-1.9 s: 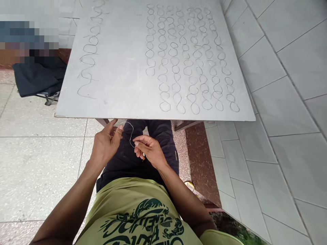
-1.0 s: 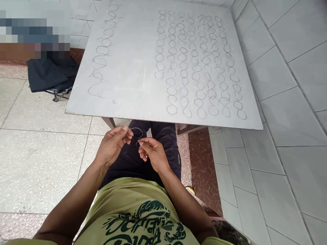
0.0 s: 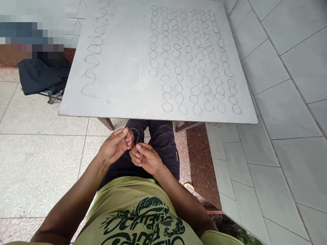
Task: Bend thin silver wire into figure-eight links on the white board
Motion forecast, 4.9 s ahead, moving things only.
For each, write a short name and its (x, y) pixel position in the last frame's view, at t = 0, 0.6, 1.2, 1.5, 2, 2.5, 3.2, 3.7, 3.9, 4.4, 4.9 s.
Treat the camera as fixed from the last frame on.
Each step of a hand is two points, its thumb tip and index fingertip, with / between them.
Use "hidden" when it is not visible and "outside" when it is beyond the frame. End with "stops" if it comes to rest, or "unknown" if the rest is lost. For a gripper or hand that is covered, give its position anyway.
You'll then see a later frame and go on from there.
thin silver wire link: (137, 133) (136, 135) (139, 131) (140, 131) (138, 131) (138, 131) (134, 134) (133, 130) (135, 130) (133, 130) (131, 130)
left hand: (128, 129)/(128, 140) (128, 130)/(120, 139) (130, 132)/(130, 128) (129, 134)/(134, 128) (130, 131)/(132, 131) (126, 125)/(127, 121) (129, 122)/(129, 122) (133, 138)/(135, 139) (134, 137)/(138, 136) (134, 137)/(136, 136) (132, 134)/(135, 134)
right hand: (138, 146)/(135, 153) (136, 147)/(134, 147) (137, 144)/(136, 144) (138, 142)/(136, 143) (137, 143)/(136, 144) (137, 142)/(135, 143) (144, 141)/(139, 147) (144, 137)/(138, 145) (145, 137)/(141, 146) (144, 138)/(141, 147) (143, 137)/(138, 146)

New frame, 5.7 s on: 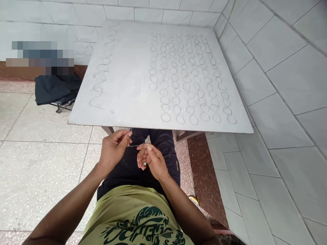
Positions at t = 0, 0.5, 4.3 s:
thin silver wire link: (131, 141) (131, 61) hidden
thin silver wire link: (154, 37) (154, 37) (139, 46)
left hand: (131, 135)/(132, 137) (125, 68)/(126, 74) (136, 63)/(140, 57)
right hand: (148, 146)/(139, 150) (148, 147)/(144, 154) (140, 136)/(139, 145)

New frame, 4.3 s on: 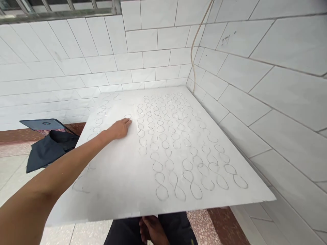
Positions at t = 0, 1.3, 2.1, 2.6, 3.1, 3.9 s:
thin silver wire link: (128, 118) outside outside outside outside outside
left hand: (128, 127)/(131, 120) (131, 238)/(124, 212) (139, 242)/(140, 238) (135, 241)/(137, 232) (131, 237)/(133, 232) (133, 243)/(134, 239)
right hand: (140, 210)/(140, 224) (142, 226)/(137, 237) (143, 241)/(141, 243) (142, 227)/(143, 239) (144, 238)/(139, 242) (142, 244)/(144, 243)

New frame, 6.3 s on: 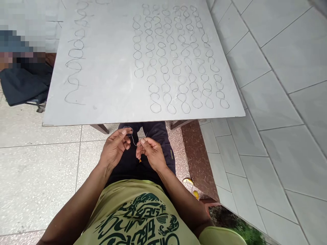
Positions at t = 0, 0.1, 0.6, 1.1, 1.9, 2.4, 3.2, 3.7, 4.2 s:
left hand: (128, 133)/(130, 130) (126, 131)/(128, 131) (125, 131)/(128, 135) (126, 131)/(131, 134) (126, 134)/(136, 141) (123, 131)/(128, 133) (113, 131)/(121, 128) (110, 132)/(123, 126) (115, 124)/(126, 129)
right hand: (143, 140)/(138, 145) (143, 140)/(139, 145) (147, 139)/(143, 145) (145, 138)/(141, 144) (147, 137)/(144, 141) (147, 137)/(143, 143) (141, 135)/(137, 140) (143, 135)/(137, 139) (141, 137)/(136, 143)

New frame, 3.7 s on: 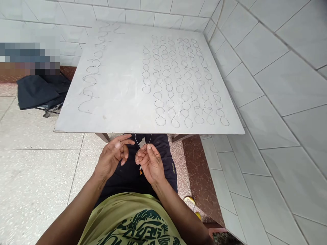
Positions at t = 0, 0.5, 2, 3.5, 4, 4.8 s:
left hand: (119, 140)/(130, 135) (125, 133)/(133, 139) (124, 145)/(126, 141) (135, 144)/(135, 140) (134, 142)/(134, 140) (129, 138)/(131, 137)
right hand: (149, 145)/(143, 149) (147, 148)/(141, 153) (152, 149)/(146, 151) (145, 150)/(139, 152) (141, 150)/(138, 151) (142, 149)/(137, 152)

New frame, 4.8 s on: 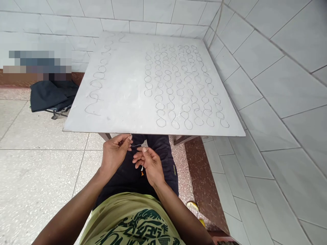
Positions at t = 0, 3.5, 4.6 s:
thin silver wire link: (135, 144) (129, 24) (128, 49)
thin silver wire link: (149, 56) hidden (139, 135)
left hand: (131, 138)/(133, 138) (130, 27)/(128, 29) (137, 114)/(135, 120)
right hand: (143, 149)/(139, 151) (138, 144)/(136, 154) (144, 139)/(144, 146)

